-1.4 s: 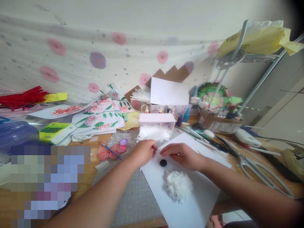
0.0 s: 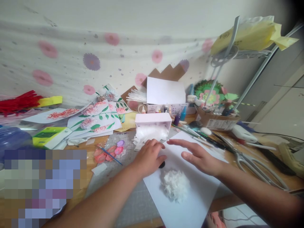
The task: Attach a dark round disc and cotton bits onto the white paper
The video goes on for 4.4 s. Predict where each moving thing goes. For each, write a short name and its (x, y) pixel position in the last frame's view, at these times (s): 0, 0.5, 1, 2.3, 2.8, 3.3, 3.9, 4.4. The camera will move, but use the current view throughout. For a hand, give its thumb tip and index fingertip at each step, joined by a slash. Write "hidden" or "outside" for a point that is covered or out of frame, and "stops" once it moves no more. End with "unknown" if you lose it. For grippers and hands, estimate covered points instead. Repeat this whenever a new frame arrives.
left hand: (165, 155)/(165, 149) (170, 157)/(171, 145) (163, 152)/(165, 142) (158, 156)/(164, 143) (163, 156)/(164, 145) (159, 163)/(164, 146) (165, 160)/(165, 147) (159, 154)/(163, 147)
right hand: (181, 154)/(170, 142) (187, 150)/(177, 135) (188, 151)/(179, 136) (179, 151)/(172, 137) (185, 151)/(177, 136) (188, 153)/(179, 136) stops

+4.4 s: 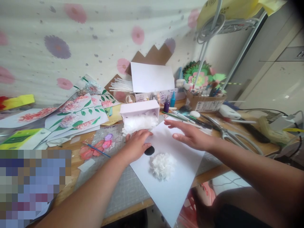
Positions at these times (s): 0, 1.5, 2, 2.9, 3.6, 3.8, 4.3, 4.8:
thin wooden stick: hidden (189, 139) (193, 140) (152, 133) (150, 134) (151, 131) (154, 130) (149, 132)
small white tissue piece: hidden (144, 134) (148, 133) (150, 143) (149, 143) (146, 140) stops
left hand: (148, 143)/(153, 136) (143, 134)/(144, 135) (144, 138)/(144, 141) (145, 143)/(150, 146) (145, 144)/(148, 146) (141, 136)/(143, 135) (138, 141)/(140, 136) (139, 138)/(141, 137)
right hand: (173, 136)/(165, 121) (169, 127)/(165, 126) (190, 138)/(185, 133) (151, 129)/(156, 133) (148, 136)/(151, 139) (149, 132)/(153, 135) (153, 126)/(156, 130) (149, 130)/(153, 134)

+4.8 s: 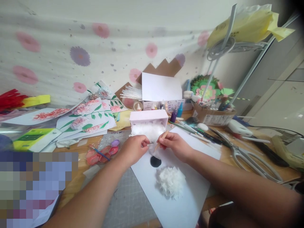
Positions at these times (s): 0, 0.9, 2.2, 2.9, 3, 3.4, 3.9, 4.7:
thin wooden stick: (159, 142) (157, 142) (158, 145) (156, 146) (156, 146) (155, 146) (156, 147) (160, 139)
left hand: (146, 146)/(148, 146) (147, 156)/(150, 158) (152, 162)/(150, 157) (149, 152)/(149, 154) (148, 149)/(149, 151) (149, 153)/(149, 156) (148, 155)/(150, 158) (141, 146)/(143, 142)
right hand: (159, 141)/(162, 145) (156, 138)/(160, 143) (156, 140)/(161, 145) (154, 142)/(158, 147) (154, 140)/(158, 145) (155, 141)/(158, 146) (154, 144)/(157, 149) (157, 138)/(159, 141)

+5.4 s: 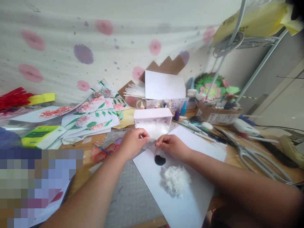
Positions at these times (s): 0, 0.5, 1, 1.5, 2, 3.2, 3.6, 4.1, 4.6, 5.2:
thin wooden stick: (158, 146) (159, 143) (162, 141) (162, 140) (162, 139) (160, 141) (155, 148) (157, 142) (159, 143) (159, 143)
small white tissue piece: (149, 142) (153, 155) (155, 153) (157, 153) (157, 150) (151, 151) (150, 153) hidden hidden hidden
small white tissue piece: hidden hidden hidden hidden hidden hidden hidden (152, 151) (148, 173) (153, 164)
left hand: (148, 138)/(148, 140) (152, 149)/(150, 151) (149, 152)/(153, 149) (150, 154)/(152, 152) (152, 152)/(153, 153) (140, 146)/(144, 144) (140, 146)/(145, 147) (149, 148)/(151, 148) (147, 171)/(150, 169) (152, 166)/(155, 163)
right hand: (156, 144)/(159, 148) (158, 142)/(161, 147) (159, 139)/(164, 144) (161, 136)/(165, 141) (160, 138)/(164, 144) (156, 140)/(161, 145) (155, 145)/(158, 150) (157, 144)/(159, 149) stops

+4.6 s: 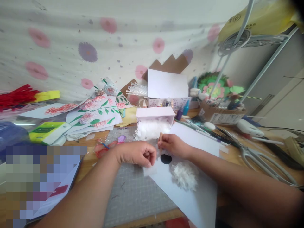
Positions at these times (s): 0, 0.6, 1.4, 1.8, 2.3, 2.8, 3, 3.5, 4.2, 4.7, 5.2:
thin wooden stick: (161, 141) (161, 141) (163, 140) (162, 142) (160, 144) (176, 130) (180, 131) (169, 144) (167, 141) (163, 146) (160, 145)
small white tissue piece: (150, 170) (154, 161) (161, 154) (161, 154) (160, 154) (160, 152) (160, 152) hidden hidden hidden hidden
small white tissue piece: hidden hidden hidden hidden hidden hidden hidden (154, 137) (161, 159) (161, 156) (160, 155)
left hand: (149, 168)/(151, 166) (153, 164)/(157, 161) (157, 153)/(159, 155) (157, 152)/(159, 151) (157, 152)/(160, 152) (145, 139)/(145, 138) (148, 143)/(149, 137) (152, 136)/(151, 138) (159, 155)/(159, 156) stops
right hand: (158, 143)/(162, 147) (158, 142)/(162, 146) (159, 140)/(162, 146) (158, 145)/(161, 149) (160, 148)/(163, 151) (173, 127)/(174, 132) (177, 128)/(178, 133) (167, 143)/(169, 146) (163, 140)/(165, 144) (160, 149)/(163, 154) (160, 148)/(163, 152)

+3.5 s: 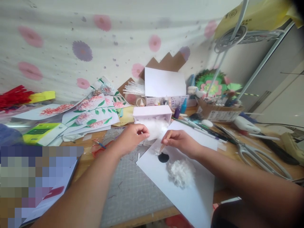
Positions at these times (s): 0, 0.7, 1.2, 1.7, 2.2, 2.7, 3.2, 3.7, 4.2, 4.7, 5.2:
thin wooden stick: (165, 142) (164, 140) (160, 145) (157, 144) (174, 131) (170, 137) (164, 143) (160, 147) (165, 139) (162, 146) (161, 147)
small white tissue piece: (151, 136) (158, 158) (158, 155) (157, 154) (157, 151) (157, 151) (157, 151) hidden hidden hidden hidden
small white tissue piece: hidden hidden hidden hidden hidden hidden (145, 134) (150, 141) (159, 158) (159, 157) (156, 155)
left hand: (149, 135)/(148, 138) (156, 154)/(157, 155) (156, 152)/(157, 154) (155, 153)/(157, 153) (143, 138)/(145, 137) (146, 136)/(147, 138) (143, 132)/(144, 132) (148, 138)/(147, 139) (157, 156)/(157, 156) (158, 155)/(154, 153) (154, 150)/(150, 150)
right hand: (163, 142)/(166, 145) (159, 139)/(162, 143) (157, 148)/(160, 153) (157, 147)/(160, 151) (170, 129)/(172, 134) (168, 133)/(173, 138) (162, 142)/(165, 146) (157, 146)/(160, 150) (160, 140)/(163, 145) (157, 149)/(161, 154) (157, 149)/(161, 153)

